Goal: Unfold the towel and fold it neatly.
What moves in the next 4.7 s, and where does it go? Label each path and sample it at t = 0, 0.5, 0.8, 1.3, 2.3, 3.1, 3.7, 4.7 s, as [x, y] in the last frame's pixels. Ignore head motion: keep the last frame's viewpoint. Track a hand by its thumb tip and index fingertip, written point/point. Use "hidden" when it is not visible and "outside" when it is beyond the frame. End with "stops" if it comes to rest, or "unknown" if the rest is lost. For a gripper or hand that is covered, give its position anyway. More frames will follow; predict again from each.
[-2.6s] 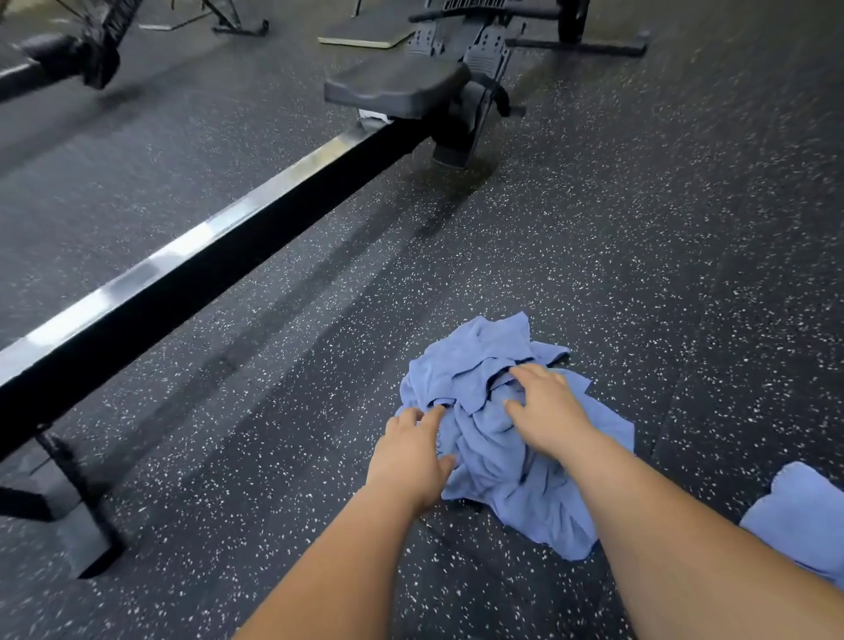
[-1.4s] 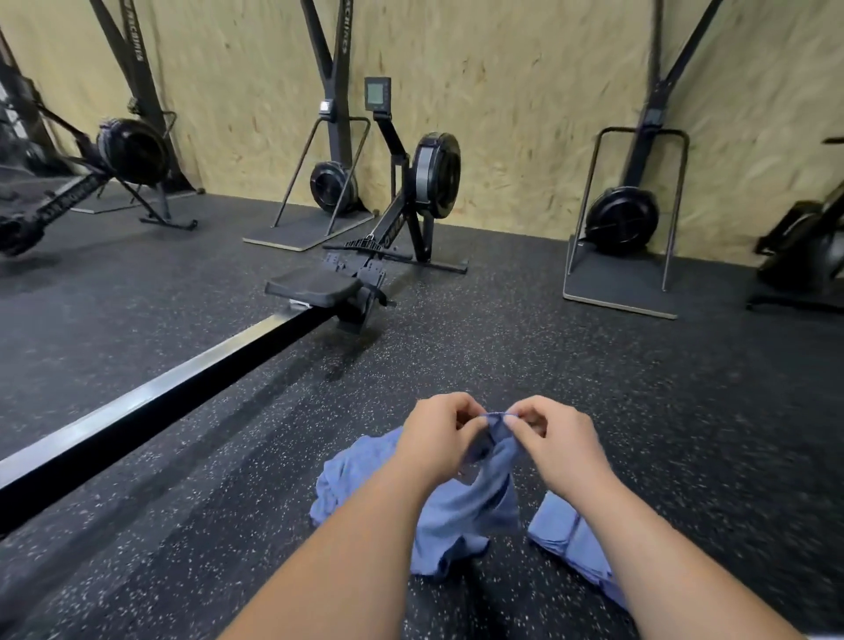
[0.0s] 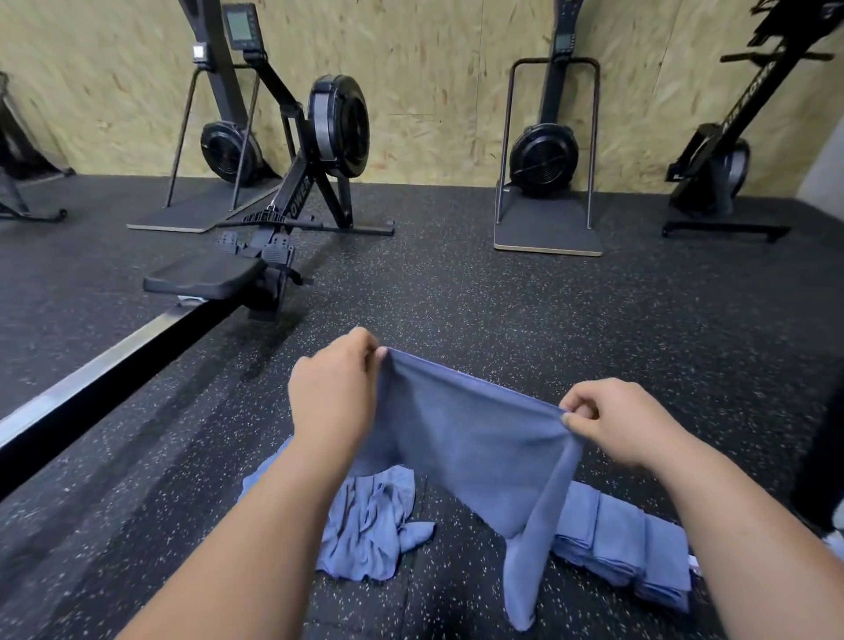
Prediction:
blue towel with Yoga Fitness logo: [475, 449] [535, 485] [487, 471] [483, 424] [471, 437] [486, 430] [517, 461] [512, 474]
left hand: [375, 344]/[367, 356] [493, 393]/[505, 378] [474, 373]/[480, 377] [422, 343]/[434, 342] [463, 372]/[473, 368] [408, 363]/[409, 357] [481, 392]/[480, 367] [497, 411]/[502, 382]
right hand: [567, 420]/[568, 422] [500, 389]/[504, 395] [515, 408]/[523, 409] [529, 434]/[543, 439] [514, 421]/[503, 420] [533, 365]/[546, 373] [514, 402]/[500, 380] [508, 398]/[524, 404]

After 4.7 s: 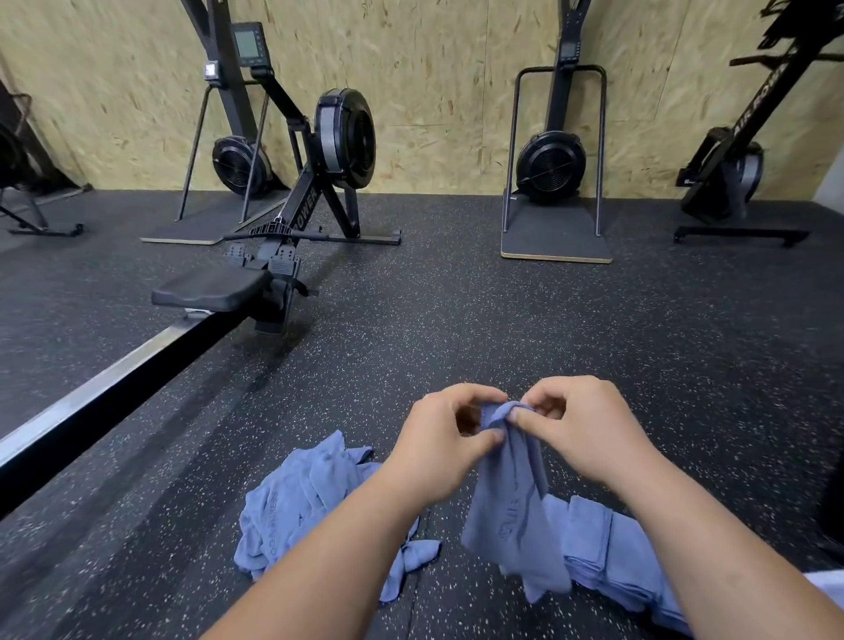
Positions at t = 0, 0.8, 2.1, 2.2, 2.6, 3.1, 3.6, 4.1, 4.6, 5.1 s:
blue towel with Yoga Fitness logo: [514, 499] [510, 491] [482, 437] [485, 439] [489, 421] [498, 429] [506, 421] [512, 421] [515, 460] [505, 446]
left hand: [498, 432]/[504, 401] [495, 416]/[494, 398] [360, 372]/[371, 360] [362, 374]/[371, 363] [354, 375]/[365, 370] [367, 382]/[373, 370] [371, 372]/[376, 371] [378, 374]/[378, 374] [401, 384]/[391, 390] [478, 392]/[478, 395]
right hand: [510, 417]/[527, 424] [504, 424]/[515, 427] [617, 379]/[623, 383] [622, 379]/[622, 374] [625, 375]/[620, 362] [624, 361]/[626, 356] [641, 353]/[643, 343] [650, 350]/[655, 348] [620, 370]/[619, 377] [521, 386]/[523, 385]

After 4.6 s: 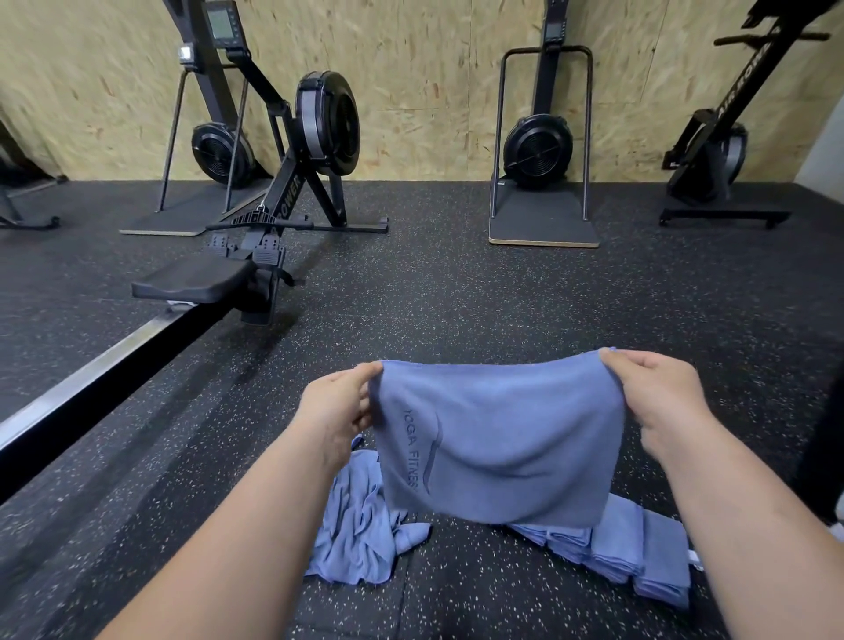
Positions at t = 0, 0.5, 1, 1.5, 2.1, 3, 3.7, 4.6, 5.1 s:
blue towel with Yoga Fitness logo: [498, 441] [488, 427] [481, 478] [494, 436] [484, 430] [489, 437] [491, 447] [500, 468] [458, 430]
left hand: [384, 369]/[374, 376] [460, 375]/[460, 378] [464, 390]/[482, 382] [456, 402]/[462, 383] [444, 392]/[437, 390] [449, 398]/[447, 393] [433, 400]/[424, 400] [477, 389]/[477, 379] [391, 338]/[399, 336]
right hand: [600, 350]/[599, 357] [502, 368]/[504, 367] [481, 386]/[475, 377] [509, 368]/[510, 364] [557, 374]/[554, 375] [560, 370]/[557, 373] [548, 374]/[546, 377] [487, 382]/[485, 373] [521, 465]/[526, 459]

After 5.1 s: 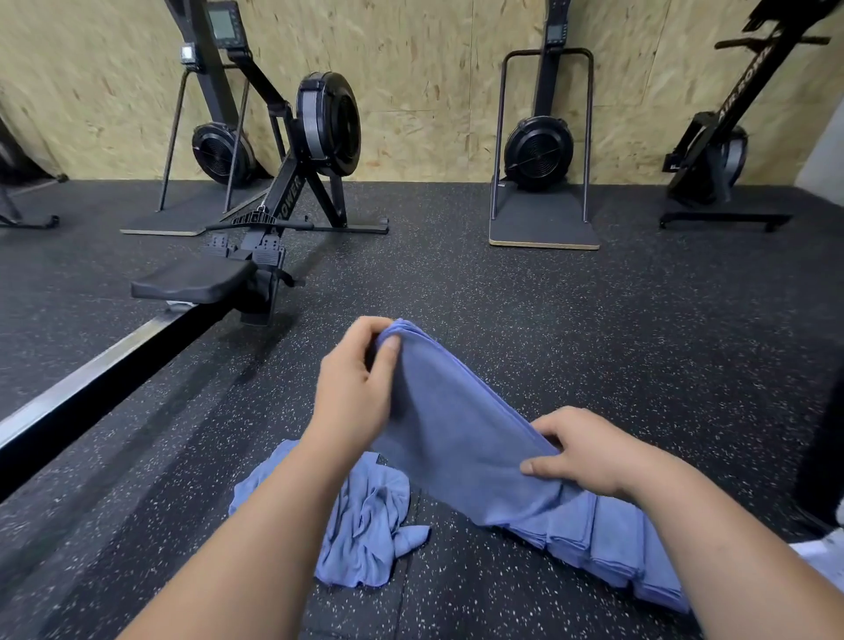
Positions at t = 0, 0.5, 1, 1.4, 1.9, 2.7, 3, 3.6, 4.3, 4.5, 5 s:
blue towel with Yoga Fitness logo: [459, 433] [463, 402] [469, 411] [484, 462] [485, 474] [467, 490] [466, 459] [478, 457] [445, 404] [441, 415] [456, 424]
left hand: [392, 340]/[400, 338] [349, 365]/[360, 366] [380, 334]/[368, 365] [477, 386]/[489, 383] [487, 389]/[466, 422] [485, 423]/[495, 420] [467, 384]/[470, 390] [486, 399]/[480, 394] [396, 347]/[393, 345] [406, 355]/[405, 352] [453, 381]/[452, 378]
right hand: [522, 469]/[527, 462] [561, 376]/[559, 371] [541, 371]/[547, 368] [496, 409]/[503, 397] [508, 394]/[514, 383] [504, 407]/[507, 398] [505, 406]/[513, 400] [495, 399]/[503, 387] [525, 384]/[516, 384] [513, 429]/[517, 429] [502, 399]/[497, 359]

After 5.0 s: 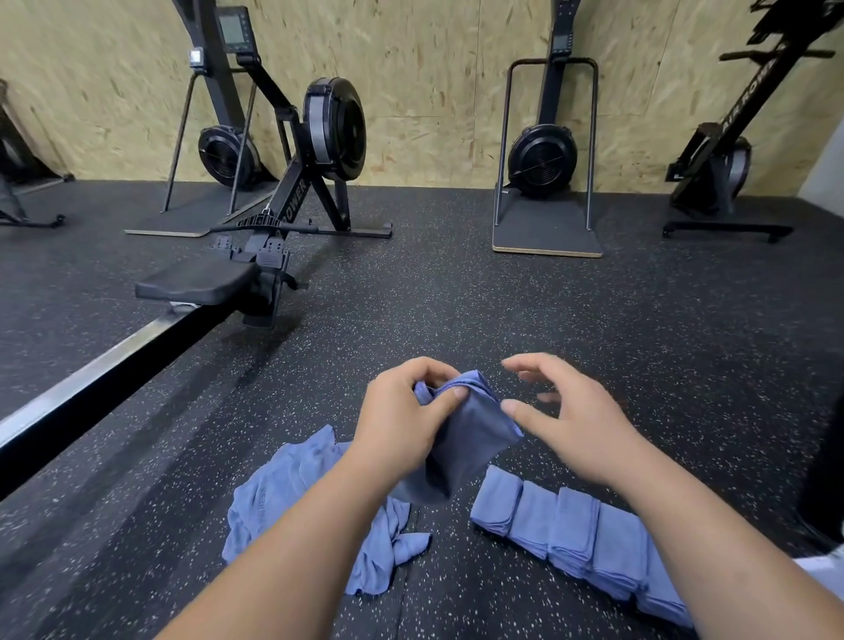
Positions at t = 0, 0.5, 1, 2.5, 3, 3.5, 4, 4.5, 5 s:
blue towel with Yoga Fitness logo: [462, 433] [490, 421] [502, 399] [504, 417] [499, 397] [494, 392] [481, 419] [430, 418] [471, 460]
left hand: [459, 389]/[459, 386] [437, 368]/[422, 359] [388, 349]/[382, 360] [401, 423]/[417, 392] [389, 364]/[390, 384] [382, 353]/[370, 391] [423, 376]/[409, 399] [440, 393]/[421, 410] [451, 456]/[439, 429]
right hand: [509, 408]/[504, 368] [559, 364]/[566, 361] [613, 349]/[615, 351] [591, 419]/[579, 372] [595, 374]/[587, 387] [598, 362]/[597, 371] [546, 372]/[553, 388] [467, 422]/[446, 418] [499, 452]/[522, 408]

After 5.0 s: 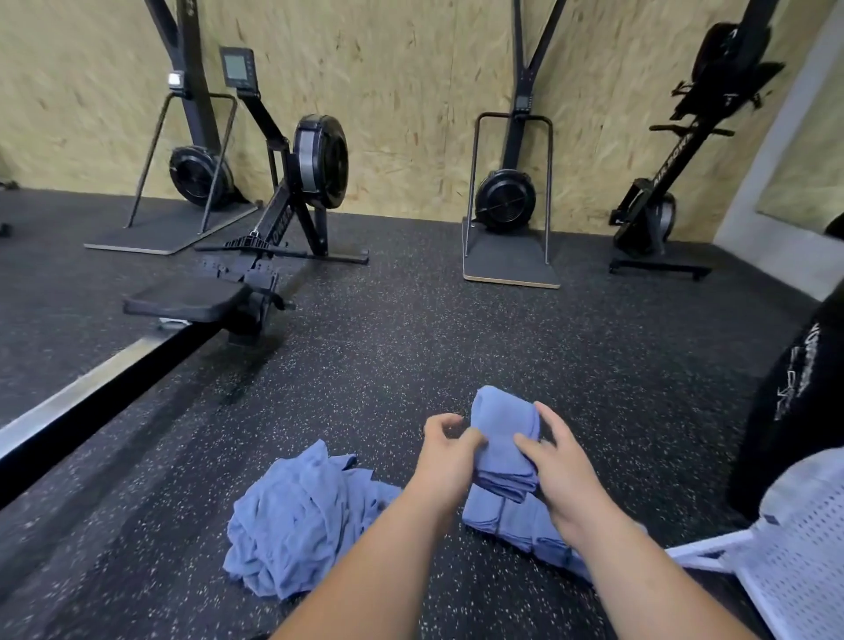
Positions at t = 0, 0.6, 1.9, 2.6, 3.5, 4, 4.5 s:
blue towel with Yoga Fitness logo: [504, 438] [524, 504] [519, 501] [520, 506] stops
left hand: [483, 439]/[467, 421] [500, 494]/[516, 457] [508, 510]/[516, 482] [511, 523]/[509, 492] [348, 580]/[325, 536] [348, 590]/[330, 551] [346, 584]/[330, 551]
right hand: [516, 438]/[530, 403] [540, 511]/[540, 470] [529, 510]/[530, 489] [529, 520]/[531, 494] [406, 556]/[401, 514] [389, 592]/[380, 560] [381, 566]/[383, 556]

